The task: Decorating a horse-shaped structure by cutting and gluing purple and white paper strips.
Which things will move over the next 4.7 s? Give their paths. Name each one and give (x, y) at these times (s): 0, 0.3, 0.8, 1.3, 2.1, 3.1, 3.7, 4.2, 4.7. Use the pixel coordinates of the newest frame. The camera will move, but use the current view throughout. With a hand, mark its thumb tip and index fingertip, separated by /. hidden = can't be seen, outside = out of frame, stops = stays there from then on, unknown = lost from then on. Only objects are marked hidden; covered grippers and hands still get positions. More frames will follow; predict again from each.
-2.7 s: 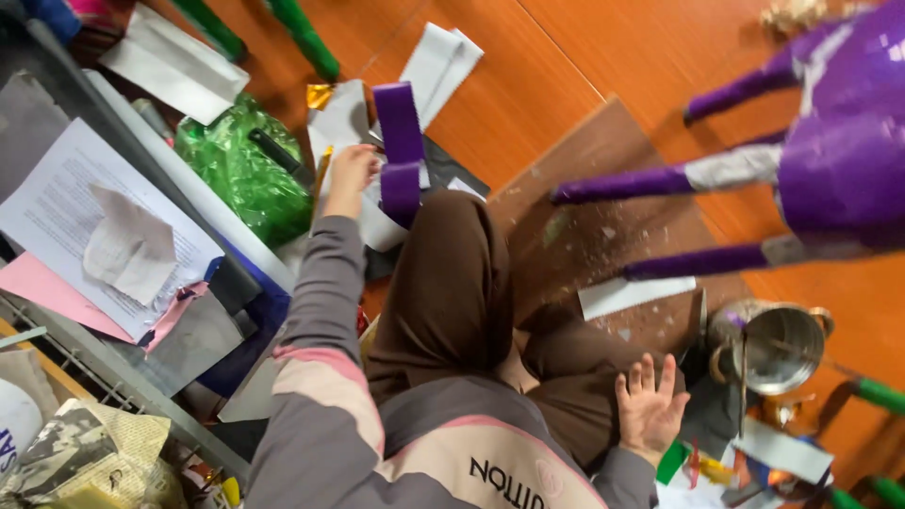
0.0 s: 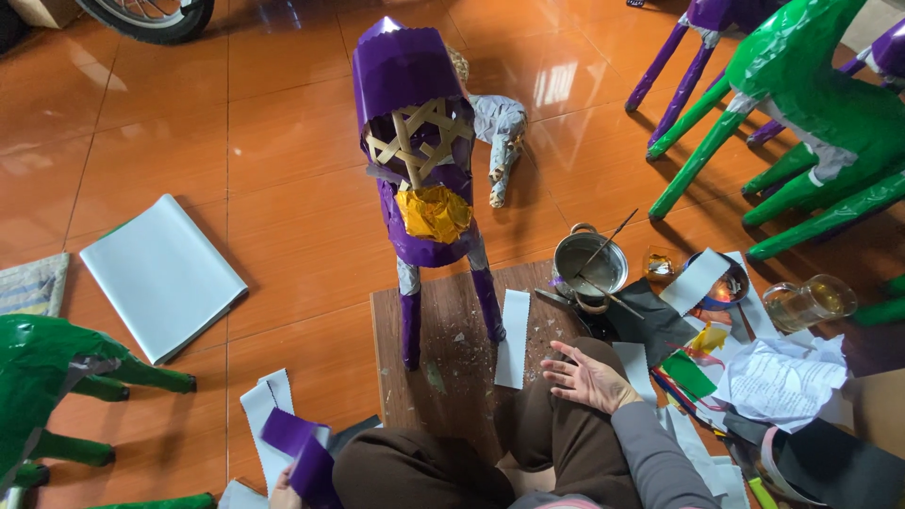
purple and white paper strip with serrated edge: (301, 452) (278, 469) (262, 413) (477, 427) (502, 323) (479, 354) (480, 359) (479, 353) (485, 351)
left hand: (303, 455)/(299, 454) (278, 482)/(234, 451) (383, 406)/(388, 400) (457, 363)/(468, 337) (490, 368)/(481, 353) (459, 366)/(475, 354) (458, 371)/(478, 356) (455, 369)/(474, 357) (456, 355)/(451, 326)
right hand: (572, 349)/(552, 344) (564, 349)/(548, 341) (488, 354)/(469, 350) (489, 337)/(489, 326) (530, 271)/(535, 256) (506, 336)/(494, 330) (500, 336)/(494, 330) (495, 330)/(488, 325) (496, 326)/(494, 324)

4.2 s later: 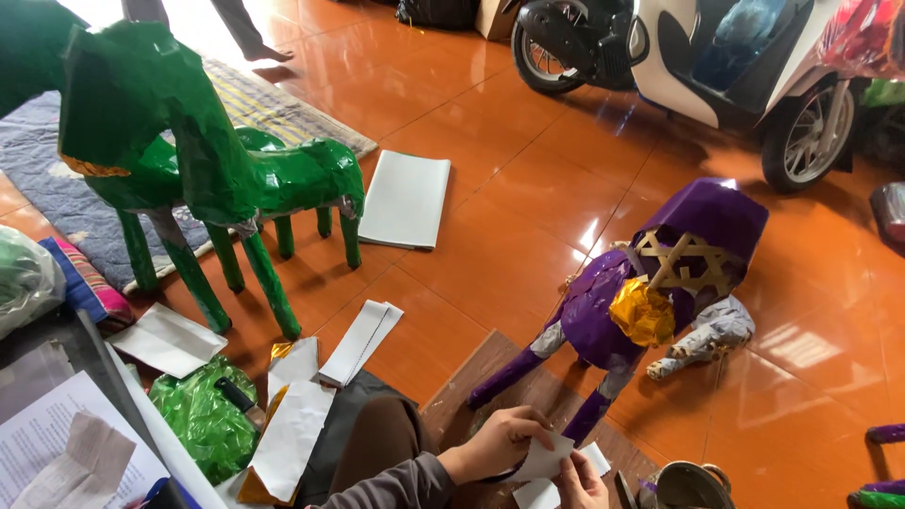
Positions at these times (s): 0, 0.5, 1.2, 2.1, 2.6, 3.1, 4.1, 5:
purple and white paper strip with serrated edge: (544, 455) (546, 461) (532, 450) (485, 398) (481, 413) (500, 450) (543, 460) (531, 497)
red-handled scissors: hidden hidden hidden hidden outside outside outside (597, 506)
left hand: (524, 441)/(550, 449) (539, 432)/(556, 409) (547, 430)/(541, 414) (464, 319)/(501, 337) (487, 366)/(497, 373) (519, 412)/(519, 418) (545, 461)/(553, 425) (527, 501)/(558, 468)
right hand: (568, 458)/(565, 448) (575, 454)/(573, 452) (534, 455)/(534, 441) (509, 456)/(513, 435) (499, 470)/(501, 455) outside outside outside/(577, 498)

